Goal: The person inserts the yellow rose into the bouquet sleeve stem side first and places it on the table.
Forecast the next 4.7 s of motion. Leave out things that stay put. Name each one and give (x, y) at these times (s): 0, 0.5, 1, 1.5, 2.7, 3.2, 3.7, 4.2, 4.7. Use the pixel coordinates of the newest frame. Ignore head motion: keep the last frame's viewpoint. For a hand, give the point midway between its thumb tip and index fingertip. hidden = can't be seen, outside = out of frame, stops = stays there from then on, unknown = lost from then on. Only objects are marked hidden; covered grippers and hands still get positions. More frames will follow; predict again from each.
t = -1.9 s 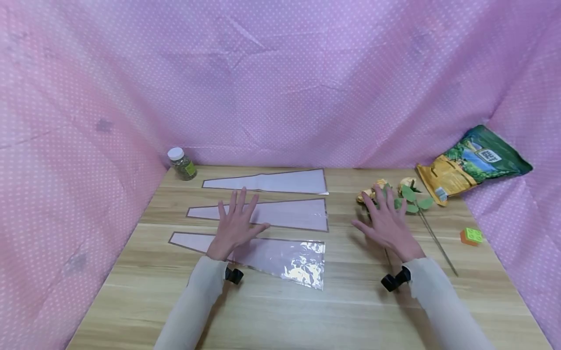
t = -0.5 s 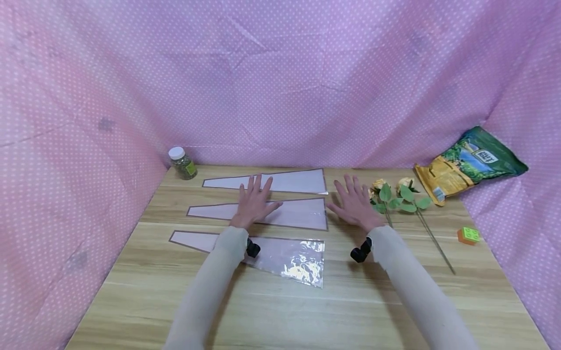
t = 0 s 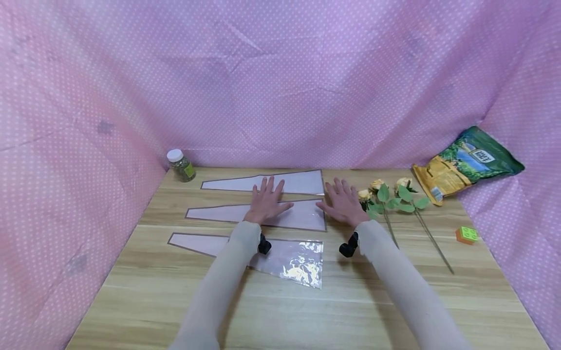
right hand: (321, 193) (316, 195) (309, 196) (308, 192) (332, 175) (330, 174) (324, 172) (319, 174) (312, 176)

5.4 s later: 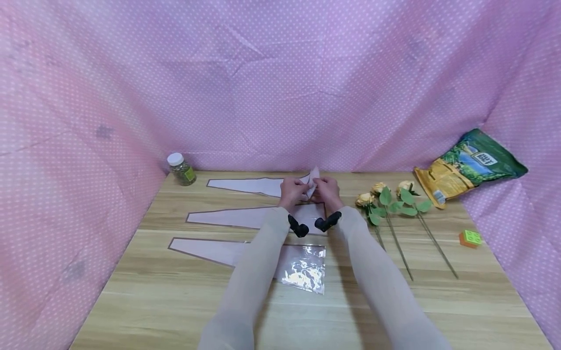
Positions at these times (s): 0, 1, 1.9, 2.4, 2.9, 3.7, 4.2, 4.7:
right hand: (313, 179) (321, 188) (322, 195) (326, 184) (343, 174) (380, 198) (383, 225) (382, 242)

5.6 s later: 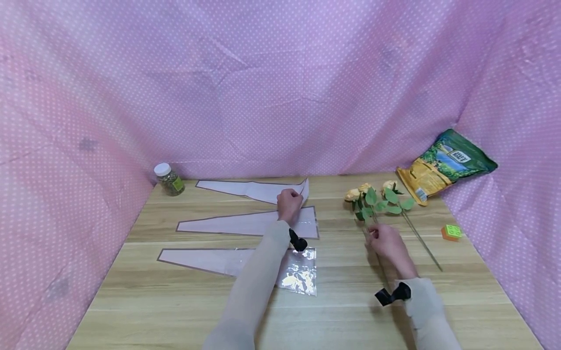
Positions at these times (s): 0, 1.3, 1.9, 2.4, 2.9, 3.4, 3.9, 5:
yellow rose: (364, 217) (398, 175) (398, 177) (386, 181) (377, 181) (364, 181) (355, 181) (340, 186)
right hand: (370, 238) (383, 187) (381, 184) (372, 182) (360, 183) (346, 182) (337, 183) (328, 184)

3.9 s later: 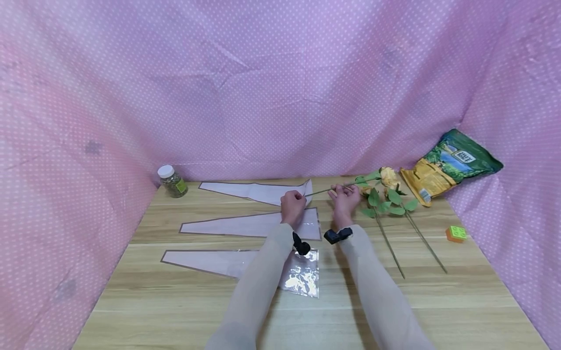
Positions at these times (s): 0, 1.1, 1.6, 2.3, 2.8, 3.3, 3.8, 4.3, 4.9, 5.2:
yellow rose: (358, 183) (343, 187) (341, 190) (338, 189) (334, 190) (329, 189) (322, 189) (317, 189) stops
left hand: (303, 200) (305, 199) (305, 199) (305, 199) (306, 198) (306, 196) (307, 195) (311, 195) stops
right hand: (340, 185) (331, 186) (338, 189) (336, 186) (337, 187) (333, 188) (326, 189) (322, 190) stops

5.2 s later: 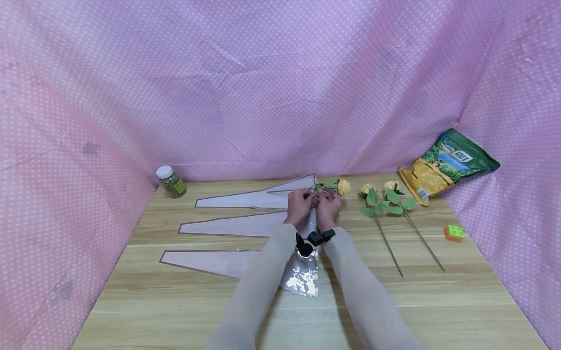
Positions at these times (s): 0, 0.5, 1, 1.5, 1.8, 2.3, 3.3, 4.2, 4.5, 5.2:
yellow rose: (315, 189) (317, 189) (316, 189) (313, 189) (312, 189) (309, 189) (308, 189) stops
right hand: (320, 189) (328, 188) (328, 188) (323, 188) (322, 188) (323, 188) (336, 187) stops

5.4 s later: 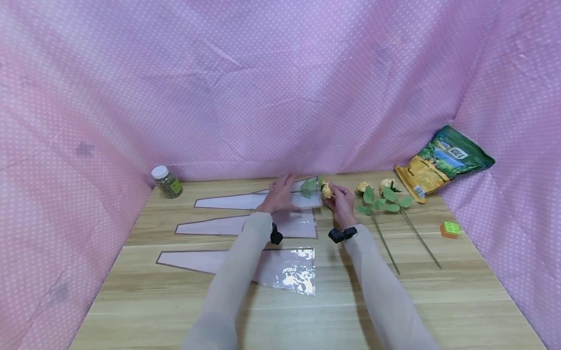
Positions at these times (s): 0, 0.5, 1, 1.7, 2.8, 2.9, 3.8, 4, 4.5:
pink bouquet sleeve: (262, 198) (263, 198) (261, 199) (262, 199) (261, 198) (261, 198) (258, 196) (256, 196) (249, 195)
yellow rose: (301, 191) (300, 191) (298, 190) (295, 190) (280, 193) (279, 193) (271, 195) (269, 195) (260, 194)
left hand: (299, 192) (299, 193) (299, 192) (301, 193) (301, 191) (301, 191) (296, 189) (294, 189) (286, 189)
right hand: (331, 185) (331, 185) (327, 184) (322, 184) (317, 184) (317, 183) (311, 194) (312, 195) (306, 196)

